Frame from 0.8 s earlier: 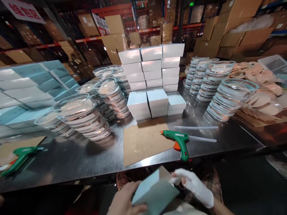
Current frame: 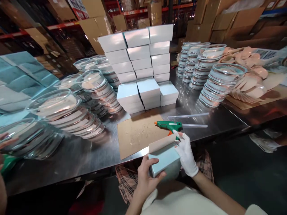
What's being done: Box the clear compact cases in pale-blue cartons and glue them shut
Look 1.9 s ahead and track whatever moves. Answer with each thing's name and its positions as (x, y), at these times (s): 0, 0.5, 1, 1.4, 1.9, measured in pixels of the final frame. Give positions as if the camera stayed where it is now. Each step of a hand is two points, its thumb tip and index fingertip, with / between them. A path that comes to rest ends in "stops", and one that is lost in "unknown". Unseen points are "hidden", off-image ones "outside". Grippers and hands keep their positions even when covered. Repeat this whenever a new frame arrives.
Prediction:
pale-blue carton: (165, 160) (157, 166) (159, 161) (160, 162) (157, 162)
green hot glue gun: (171, 127) (170, 125) (170, 151) (170, 145) (173, 124)
left hand: (162, 173)/(155, 163) (146, 155)/(143, 151) (156, 149)/(151, 144) (155, 151)/(150, 147) (147, 154)/(143, 149)
right hand: (177, 143)/(178, 132) (175, 134)/(176, 135) (171, 161)/(173, 157) (172, 153)/(176, 153) (174, 130)/(171, 135)

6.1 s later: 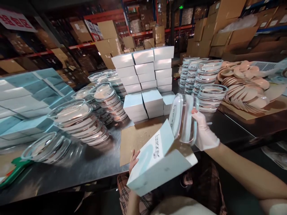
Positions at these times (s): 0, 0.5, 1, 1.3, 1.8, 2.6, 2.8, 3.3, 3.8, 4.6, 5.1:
pale-blue carton: hidden hidden (158, 158) (158, 161) (156, 158) (163, 169) (163, 168) (161, 171) (165, 172) (166, 176) (162, 174)
green hot glue gun: hidden hidden (173, 134) (173, 134) (175, 137) (172, 164) (174, 160) (187, 141) (169, 134) stops
bunch of clear compact cases: (184, 118) (172, 140) (162, 157) hidden hidden hidden hidden hidden hidden hidden hidden

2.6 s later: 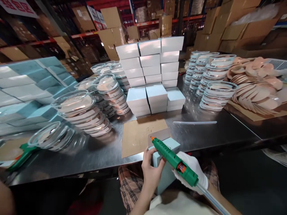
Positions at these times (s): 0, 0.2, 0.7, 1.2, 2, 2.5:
pale-blue carton: (165, 164) (165, 164) (163, 166) (167, 168) (169, 172) (164, 170)
green hot glue gun: (175, 161) (177, 157) (191, 139) (172, 131) stops
left hand: (163, 156)/(158, 151) (162, 156)/(157, 152) (155, 157)/(149, 153) (159, 161)/(153, 156) (159, 159)/(156, 159) (153, 153)/(151, 154)
right hand: (174, 165)/(177, 167) (176, 161)/(181, 164) (183, 143)/(179, 147) (173, 140)/(170, 136) (176, 164)/(169, 155) (175, 155)/(171, 146)

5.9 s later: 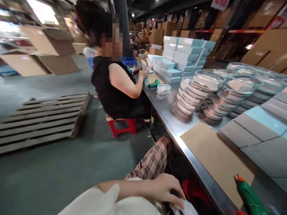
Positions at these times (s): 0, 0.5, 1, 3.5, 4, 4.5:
left hand: (185, 207)/(184, 201) (150, 185)/(152, 179) (121, 131)/(124, 132) unknown

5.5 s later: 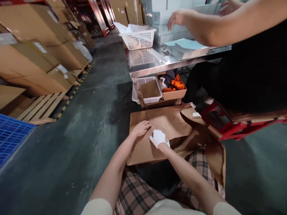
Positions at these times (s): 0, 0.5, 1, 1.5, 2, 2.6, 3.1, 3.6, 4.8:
brown paper wrapping: (168, 134) (167, 135) (168, 137) (167, 136) (166, 132) (167, 130) (166, 129) (166, 128) (167, 126)
banded bundle of flat pale-blue cartons: (149, 144) (149, 144) (149, 144) (149, 144) (149, 144) (148, 144) (150, 144) (152, 151) (157, 152)
left hand: (147, 128)/(151, 127) (155, 128)/(154, 126) (149, 124)/(148, 122) (137, 155)/(134, 146) (128, 161)/(127, 154) (133, 161)/(128, 157) (135, 169)/(131, 158) (128, 155)/(127, 150) (135, 134)/(146, 140)
right hand: (151, 136)/(154, 133) (150, 138)/(155, 131) (130, 175)/(130, 170) (139, 190)/(142, 188) (153, 161)/(152, 156) (164, 141)/(161, 144) (165, 138)/(162, 140) (169, 151)/(167, 150) (178, 143)/(168, 147)

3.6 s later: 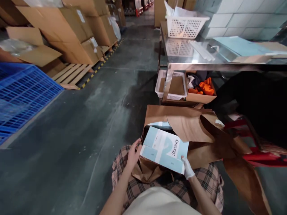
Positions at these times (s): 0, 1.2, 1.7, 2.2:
banded bundle of flat pale-blue cartons: (165, 149) (169, 152) (180, 163) (232, 210)
left hand: (140, 145)/(140, 139) (150, 127)/(158, 136) (166, 137)/(164, 135) (177, 148)/(174, 152)
right hand: (180, 155)/(176, 153) (190, 150)/(178, 150) (202, 163)/(189, 159) (261, 206)/(224, 196)

